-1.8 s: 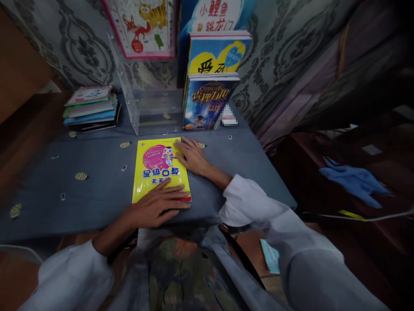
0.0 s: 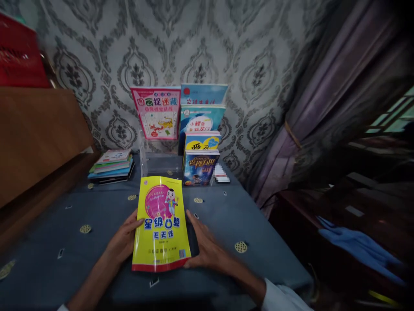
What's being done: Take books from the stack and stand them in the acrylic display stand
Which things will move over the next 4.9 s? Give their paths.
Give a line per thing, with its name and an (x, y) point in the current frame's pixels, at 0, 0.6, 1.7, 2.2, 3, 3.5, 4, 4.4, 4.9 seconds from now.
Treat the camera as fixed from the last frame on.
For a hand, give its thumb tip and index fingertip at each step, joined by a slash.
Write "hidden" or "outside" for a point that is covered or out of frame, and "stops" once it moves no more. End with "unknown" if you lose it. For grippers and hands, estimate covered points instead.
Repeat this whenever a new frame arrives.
yellow math workbook: (161, 221) (157, 204) (160, 180) (150, 85) (155, 102) (159, 110) stops
left hand: (147, 219)/(150, 206) (134, 214)/(138, 203) (139, 185)/(141, 181) (135, 92)/(136, 86) (143, 106)/(143, 100) (145, 105)/(143, 103) (143, 103)/(146, 102) stops
right hand: (182, 271)/(187, 211) (180, 228)/(175, 224) (176, 190)/(172, 188) (171, 95)/(164, 92) (171, 83)/(172, 75) (176, 81)/(173, 75) (179, 84)/(175, 80) (182, 85)/(177, 79) (181, 83)/(177, 89)

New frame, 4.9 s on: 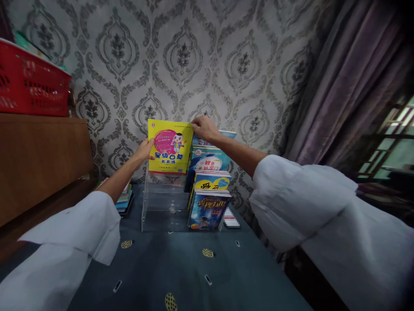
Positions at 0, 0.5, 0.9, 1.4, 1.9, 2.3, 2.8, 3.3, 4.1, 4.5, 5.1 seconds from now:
salmon-bordered picture puzzle book: (125, 187) (125, 187) (125, 187) (125, 187) (125, 187) (114, 191) (116, 194) (112, 204) (109, 232) (103, 273) (112, 285)
left hand: (155, 138)/(157, 140) (156, 138)/(157, 140) (154, 139)/(157, 141) (154, 140)/(153, 145) (127, 186)/(122, 184) (117, 202)/(113, 197) (111, 202)/(112, 200) (104, 213)/(112, 200) (88, 251)/(108, 232) outside/(103, 280) (99, 273)/(102, 250)
right hand: (194, 126)/(189, 130) (194, 127)/(189, 129) (193, 127)/(188, 129) (191, 126)/(188, 119) (177, 177)/(165, 173) (160, 261)/(150, 261) (162, 269)/(152, 271) (161, 270)/(151, 272) (161, 271)/(150, 274) (160, 270)/(149, 276) (161, 269)/(150, 272)

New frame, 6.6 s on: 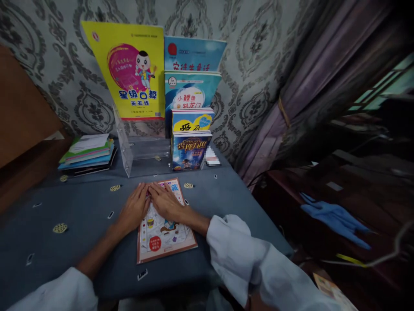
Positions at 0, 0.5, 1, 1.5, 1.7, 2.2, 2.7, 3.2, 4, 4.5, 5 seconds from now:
left hand: (149, 198)/(149, 187) (150, 198)/(149, 187) (154, 195)/(155, 185) (167, 192)/(172, 183) (168, 191)/(174, 182) (168, 199)/(182, 196) (176, 237)/(194, 237) (148, 193)/(156, 185) (145, 189)/(152, 181) (147, 191)/(154, 183) (147, 193)/(157, 187)
right hand: (153, 199)/(146, 189) (175, 194)/(171, 182) (176, 191)/(171, 182) (182, 187)/(173, 180) (182, 187)/(173, 180) (182, 186)/(173, 179) (177, 188)/(173, 180) (178, 191)/(173, 182) (141, 235)/(134, 231) (138, 278)/(130, 254) (141, 278)/(131, 260)

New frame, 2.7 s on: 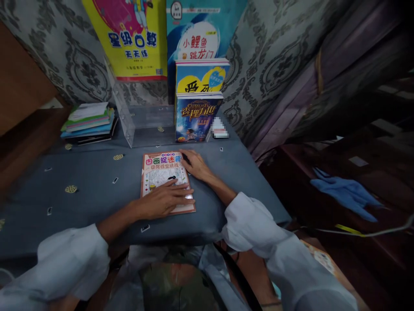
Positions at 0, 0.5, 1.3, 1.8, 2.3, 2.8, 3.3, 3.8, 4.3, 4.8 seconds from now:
salmon-bordered picture puzzle book: (166, 182) (166, 182) (164, 182) (165, 184) (165, 182) (165, 182) (164, 186) (164, 199) (169, 213) (177, 150)
left hand: (177, 202)/(194, 202) (150, 163)/(159, 156) (147, 159)/(155, 151) (150, 161)/(157, 153) (150, 163)/(159, 157) (151, 163)/(159, 157) (150, 165)/(159, 159) (152, 170)/(161, 163) (153, 174)/(163, 170) (151, 173)/(161, 166)
right hand: (181, 159)/(176, 151) (181, 162)/(177, 154) (144, 198)/(138, 195) (142, 230)/(135, 213) (145, 231)/(136, 217) (174, 220)/(168, 198) (179, 231)/(175, 205) (191, 232)/(178, 220) (189, 207)/(177, 199) (190, 161)/(191, 164)

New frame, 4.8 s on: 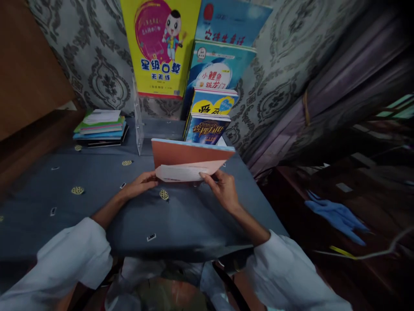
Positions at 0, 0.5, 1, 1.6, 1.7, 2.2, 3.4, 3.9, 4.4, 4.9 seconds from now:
salmon-bordered picture puzzle book: (189, 162) (176, 173) (168, 185) stops
left hand: (162, 181)/(170, 175) (162, 180)/(164, 171) (154, 173)/(153, 165) (157, 170)/(158, 161) (157, 170)/(158, 161) (157, 171)/(159, 161) (174, 191)/(182, 174) (185, 204)/(194, 189) (181, 201)/(189, 190) (159, 156)/(165, 153)
right hand: (201, 174)/(200, 176) (187, 171)/(190, 174) (180, 182)/(182, 182) (183, 180)/(188, 179) (179, 177)/(181, 174) (172, 172)/(170, 163) (182, 164)/(177, 158) (180, 165)/(177, 159) (182, 169)/(177, 160) (169, 173)/(164, 165)

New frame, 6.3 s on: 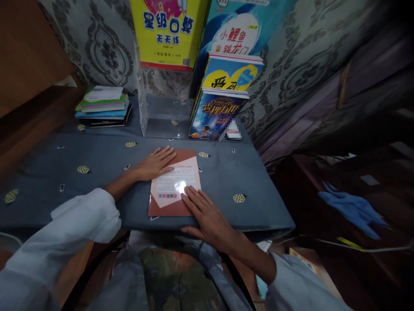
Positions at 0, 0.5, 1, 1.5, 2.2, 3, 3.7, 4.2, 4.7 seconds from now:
salmon-bordered picture puzzle book: (175, 181) (175, 214) (182, 166) (182, 154) (175, 169) stops
left hand: (173, 168)/(177, 153) (173, 196)/(179, 176) unknown
right hand: (181, 228)/(179, 194) (200, 238)/(183, 229) (202, 161)/(197, 161) (203, 130)/(197, 129) (186, 146)/(188, 150) (172, 156)/(168, 147) (188, 149)/(184, 144) (187, 151)/(183, 144) (185, 160)/(184, 150)

